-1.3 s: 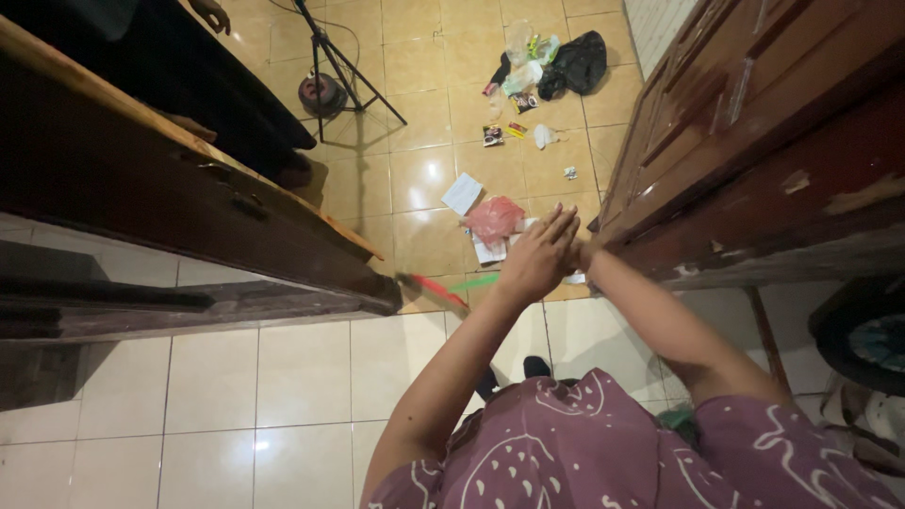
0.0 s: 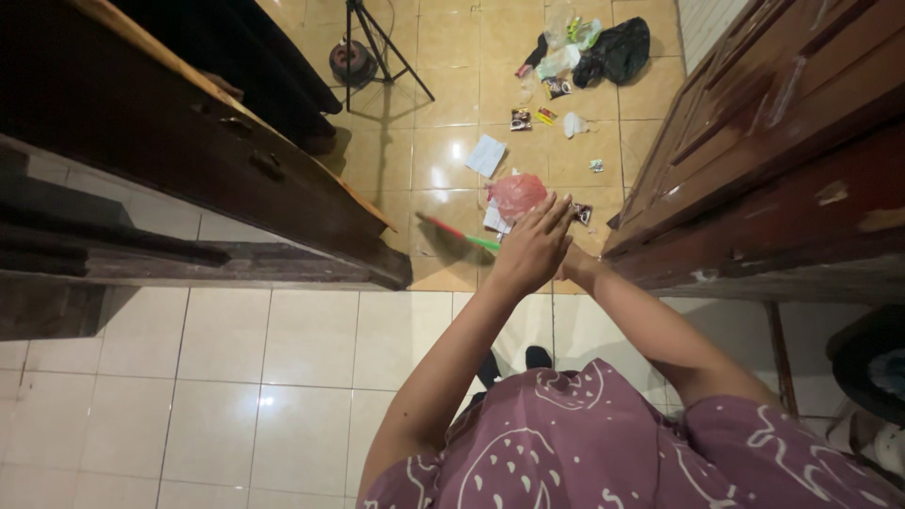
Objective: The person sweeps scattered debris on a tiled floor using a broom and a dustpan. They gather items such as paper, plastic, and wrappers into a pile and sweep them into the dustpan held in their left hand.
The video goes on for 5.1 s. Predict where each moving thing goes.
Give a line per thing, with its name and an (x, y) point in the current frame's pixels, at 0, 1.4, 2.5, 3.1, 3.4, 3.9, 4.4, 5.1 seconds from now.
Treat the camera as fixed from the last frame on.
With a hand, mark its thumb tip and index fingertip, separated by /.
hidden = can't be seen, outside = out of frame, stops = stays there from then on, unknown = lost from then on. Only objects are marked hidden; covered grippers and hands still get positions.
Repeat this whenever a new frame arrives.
broom with green handle and red head: (472, 240) (461, 309) (475, 301) (470, 362) (483, 318) (482, 360) (529, 325) (544, 360)
left hand: (568, 237)/(572, 206) (566, 243)/(568, 212) (556, 272)/(552, 242) (565, 308)/(565, 276) (570, 321)/(568, 288) (611, 324)/(609, 288) (639, 334)/(637, 302) (660, 352)/(660, 316)
right hand: (534, 255)/(522, 221) (556, 281)/(545, 276) (575, 318)/(573, 316) (600, 343)/(591, 341) (524, 307)/(518, 277) (568, 332)/(546, 308) (573, 301)/(582, 274) (589, 303)/(595, 278)

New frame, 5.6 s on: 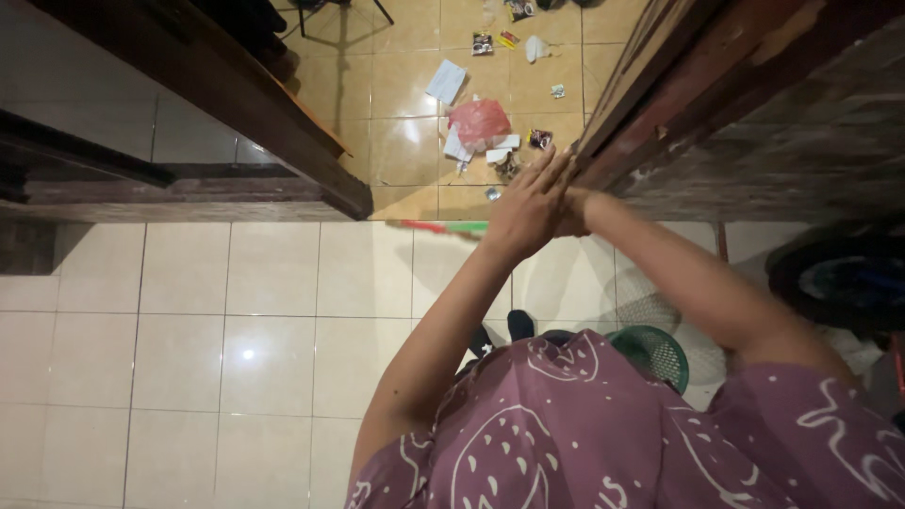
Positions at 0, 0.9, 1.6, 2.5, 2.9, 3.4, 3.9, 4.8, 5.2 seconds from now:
broom with green handle and red head: (450, 228) (451, 219) (437, 187) (421, 191) (418, 235) (436, 181) (411, 247) (389, 226) (407, 176)
left hand: (562, 204)/(570, 162) (568, 212)/(577, 174) (548, 208)/(557, 168) (522, 161)/(520, 127) (536, 135)/(531, 107) (533, 135)/(528, 107) (534, 134)/(529, 107) (492, 133)/(493, 103) (488, 136)/(486, 108)
right hand: (538, 224)/(527, 207) (543, 216)/(536, 192) (514, 206)/(508, 182) (474, 180)/(472, 142) (501, 174)/(485, 144) (483, 158)/(480, 120) (481, 155)/(478, 120) (463, 172)/(457, 147) (452, 157)/(460, 130)

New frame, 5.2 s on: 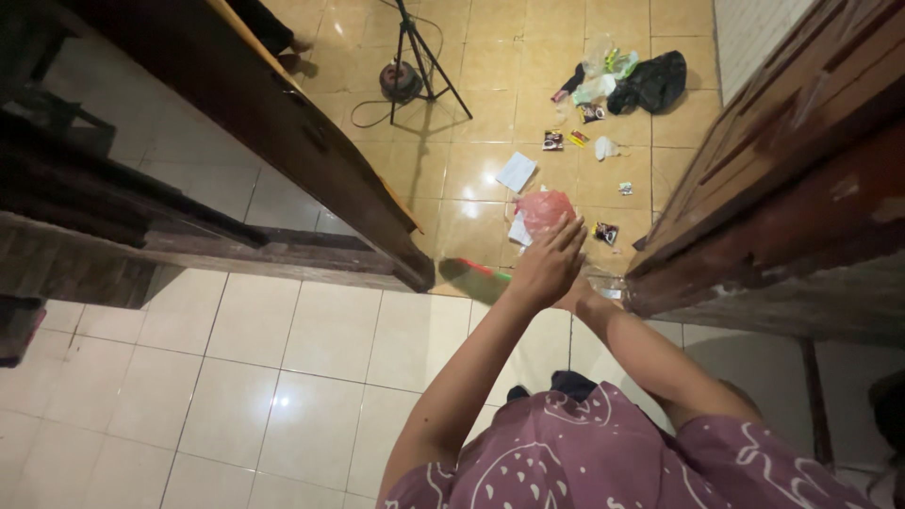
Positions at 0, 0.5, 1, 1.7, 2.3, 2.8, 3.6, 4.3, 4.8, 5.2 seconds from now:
broom with green handle and red head: (492, 276) (481, 300) (525, 245) (539, 289) (521, 332) (577, 295) (622, 308) (594, 348) (579, 346) (613, 345)
left hand: (583, 255)/(582, 228) (609, 226)/(611, 200) (639, 220)/(639, 196) (646, 259)/(648, 230) (651, 287)/(658, 256) (701, 296)/(703, 264) (749, 320)/(750, 287) (717, 344)/(722, 310) (725, 372)/(736, 338) (734, 384)/(745, 351)
right hand: (533, 258)/(543, 233) (588, 279)/(581, 266) (570, 245)/(575, 214) (581, 271)/(583, 241) (597, 307)/(580, 280) (630, 312)/(613, 291) (677, 332)/(665, 311) (692, 361)/(688, 350) (716, 379)/(710, 374) (665, 364)/(661, 335)

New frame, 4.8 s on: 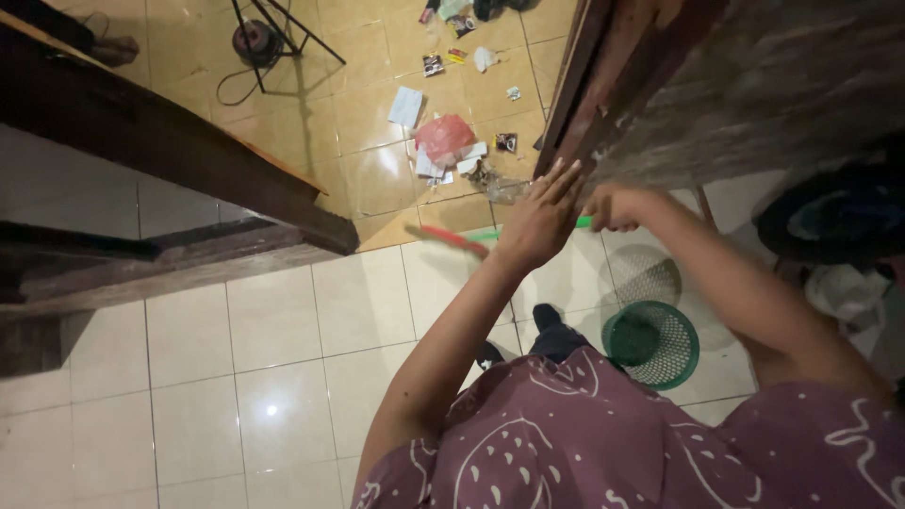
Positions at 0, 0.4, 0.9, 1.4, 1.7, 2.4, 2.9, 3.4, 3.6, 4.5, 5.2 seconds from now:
broom with green handle and red head: (467, 238) (498, 228) (499, 216) (518, 197) (499, 185) (513, 187) (497, 254) (484, 206) (478, 255) (444, 239) (427, 220)
left hand: (577, 211)/(581, 177) (588, 219)/(592, 187) (611, 190)/(619, 154) (615, 182)/(617, 151) (618, 183)/(620, 149) (611, 182)/(615, 149) (610, 189)/(619, 151) (606, 188)/(611, 152) (606, 218)/(611, 156) (564, 189)/(572, 150) (519, 193)/(522, 161)
right hand: (597, 230)/(594, 228) (556, 233)/(548, 209) (610, 216)/(617, 207) (568, 214)/(562, 180) (606, 207)/(604, 198) (583, 217)/(579, 200) (567, 190)/(571, 178) (543, 183)/(548, 152) (569, 169)/(591, 138) (519, 236)/(503, 209) (486, 240)/(479, 204)

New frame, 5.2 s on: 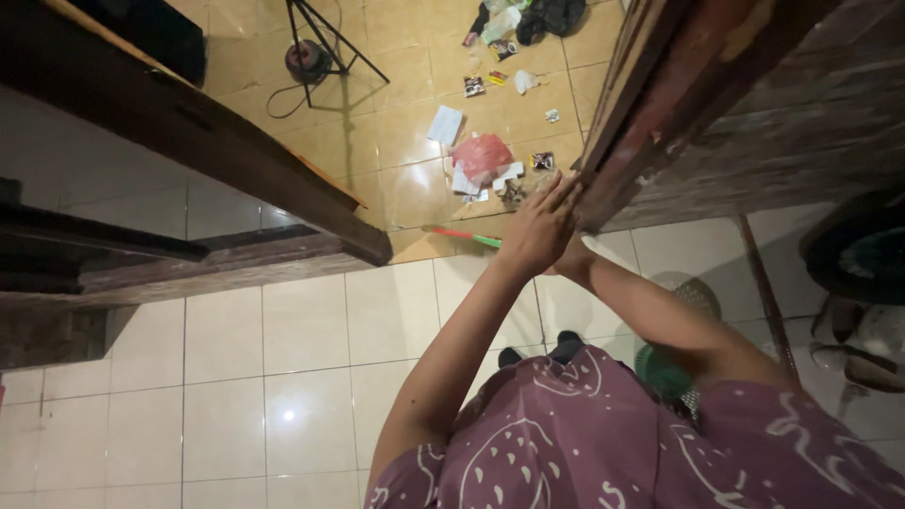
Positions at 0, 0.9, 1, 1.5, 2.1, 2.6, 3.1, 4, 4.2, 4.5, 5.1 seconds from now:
broom with green handle and red head: (475, 238) (471, 232) (463, 230) (460, 265) (444, 250) (449, 244) (415, 285) (416, 275) (411, 289) (445, 221) (431, 258)
left hand: (574, 217)/(579, 186) (577, 184)/(576, 154) (581, 178)/(578, 144) (581, 165)/(580, 131) (582, 179)/(579, 133) (554, 180)/(555, 150) (548, 208)/(553, 169) (554, 172)/(560, 137) (557, 160)/(561, 131) (550, 151)/(549, 120) (552, 144)/(547, 106)
right hand: (529, 260)/(524, 224) (522, 231)/(512, 197) (525, 232)/(511, 201) (540, 151)/(561, 124) (532, 161)/(549, 133) (510, 165)/(535, 142) (516, 176)/(537, 148) (516, 148)/(544, 121) (524, 141)/(547, 116) (514, 138)/(534, 118) (499, 142)/(515, 115)

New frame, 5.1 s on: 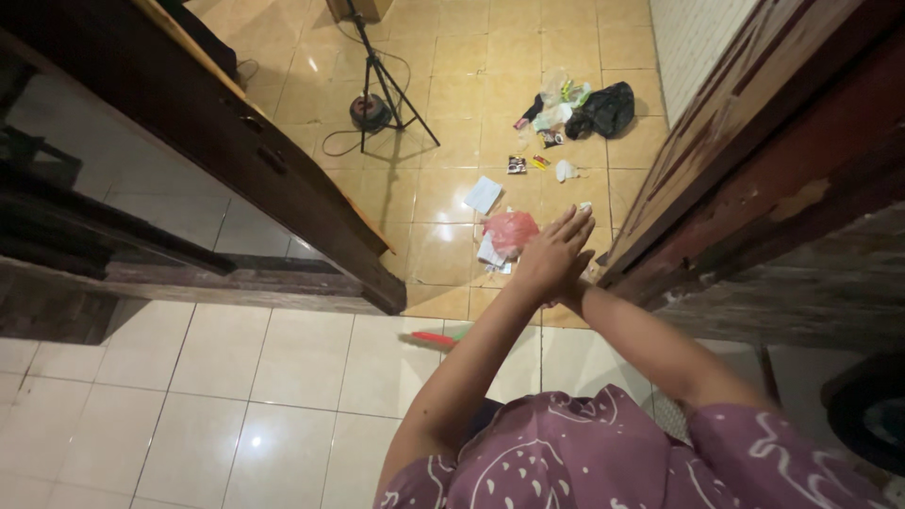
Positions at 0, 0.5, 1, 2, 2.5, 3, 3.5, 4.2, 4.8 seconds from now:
broom with green handle and red head: (450, 336) (463, 285) (439, 333) (450, 289) (428, 302) (453, 271) (438, 268) (459, 258) (453, 283)
left hand: (589, 257)/(590, 222) (568, 265)/(567, 220) (559, 300)/(572, 238) (543, 294)/(549, 233) (565, 274)/(564, 205) (549, 264)/(555, 208) (573, 232)/(572, 168) (568, 238)/(558, 185) (545, 266)/(549, 218)
right hand: (535, 236)/(554, 215) (516, 252)/(524, 228) (525, 248)/(544, 226) (529, 269)/(533, 229) (541, 261)/(540, 206) (502, 226)/(536, 205) (543, 204)/(552, 162) (521, 259)/(512, 230) (499, 254)/(499, 227)

